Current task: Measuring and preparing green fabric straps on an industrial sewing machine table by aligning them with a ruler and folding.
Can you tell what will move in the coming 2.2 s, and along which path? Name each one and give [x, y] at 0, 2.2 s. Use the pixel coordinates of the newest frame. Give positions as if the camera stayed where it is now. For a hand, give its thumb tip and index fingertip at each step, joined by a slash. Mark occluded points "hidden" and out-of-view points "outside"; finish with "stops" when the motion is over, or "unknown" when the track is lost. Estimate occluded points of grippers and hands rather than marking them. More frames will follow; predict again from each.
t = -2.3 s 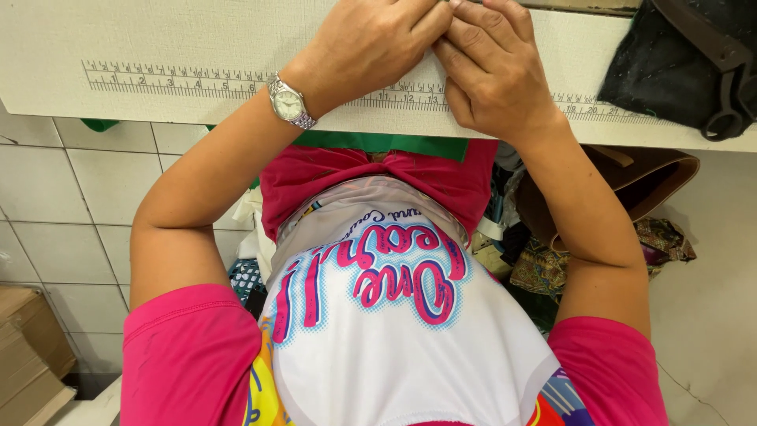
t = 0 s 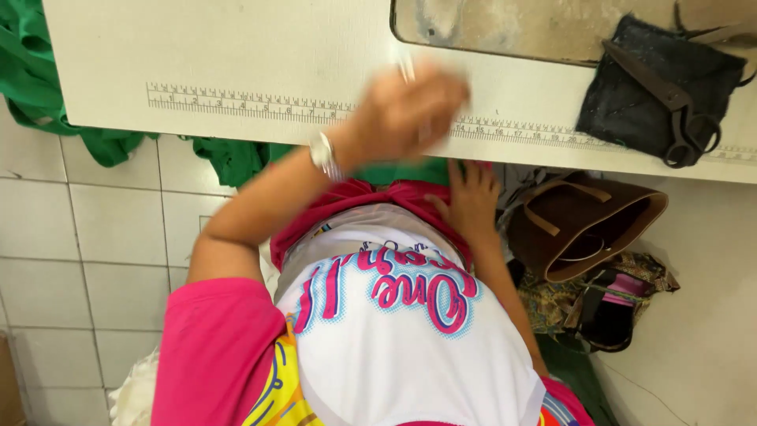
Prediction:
green fabric strap: [402, 173] [469, 133]
left hand: [459, 120]/[465, 110] [406, 92]/[407, 109]
right hand: [430, 199]/[450, 159] [466, 195]/[481, 179]

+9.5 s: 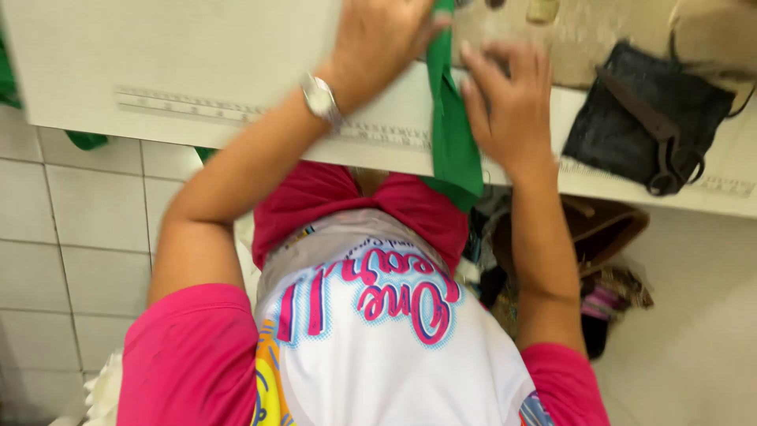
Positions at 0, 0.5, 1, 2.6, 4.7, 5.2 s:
green fabric strap: [432, 158] [419, 176] [360, 219] [408, 232] hidden [391, 243]
black scissors: [660, 130] [660, 130] [660, 130] hidden hidden [592, 190]
right hand: [467, 80]/[467, 51] [411, 240]/[400, 229] [403, 187]/[408, 180] [592, 150]/[603, 132] unknown

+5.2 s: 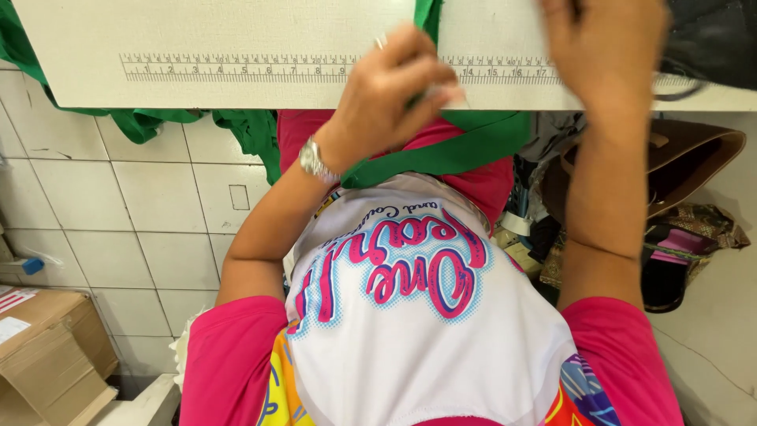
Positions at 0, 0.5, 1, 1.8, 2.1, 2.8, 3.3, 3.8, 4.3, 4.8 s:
green fabric strap: [408, 160] [407, 110] [416, 104] [432, 81] [431, 60] [424, 27] [419, 20] [409, 49] [401, 74] [392, 81]
black scissors: [668, 73] outside stops
left hand: [454, 90]/[444, 71] [408, 155]/[397, 154] [420, 143]/[403, 137] [426, 92]/[430, 70] [422, 94]/[429, 66] [428, 14]/outside outside [412, 52]/[399, 42] [402, 99]/[394, 78] [401, 98]/[396, 83]
right hand: outside/[602, 12] [550, 13]/[557, 4] [432, 91]/[427, 87] [432, 83]/[430, 90] [432, 79]/[431, 89] outside/[436, 2] outside outside [440, 18]/outside [416, 59]/[420, 39]

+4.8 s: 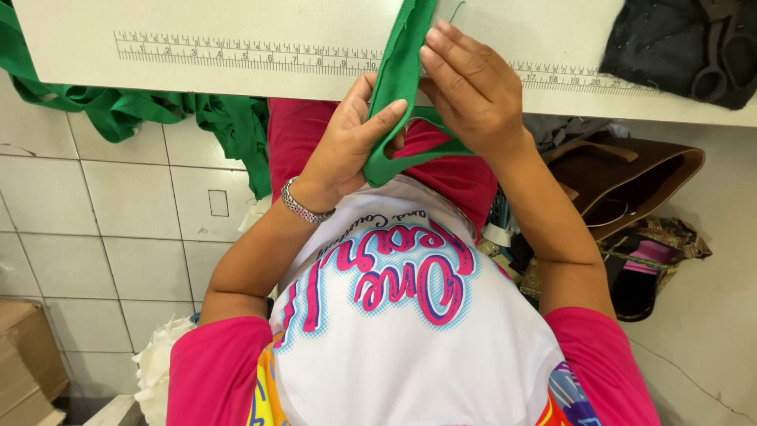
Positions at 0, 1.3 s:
green fabric strap: [396, 89] [423, 70]
left hand: [404, 105]/[397, 92] [411, 107]/[413, 89]
right hand: [419, 70]/[426, 51] [419, 84]/[423, 94]

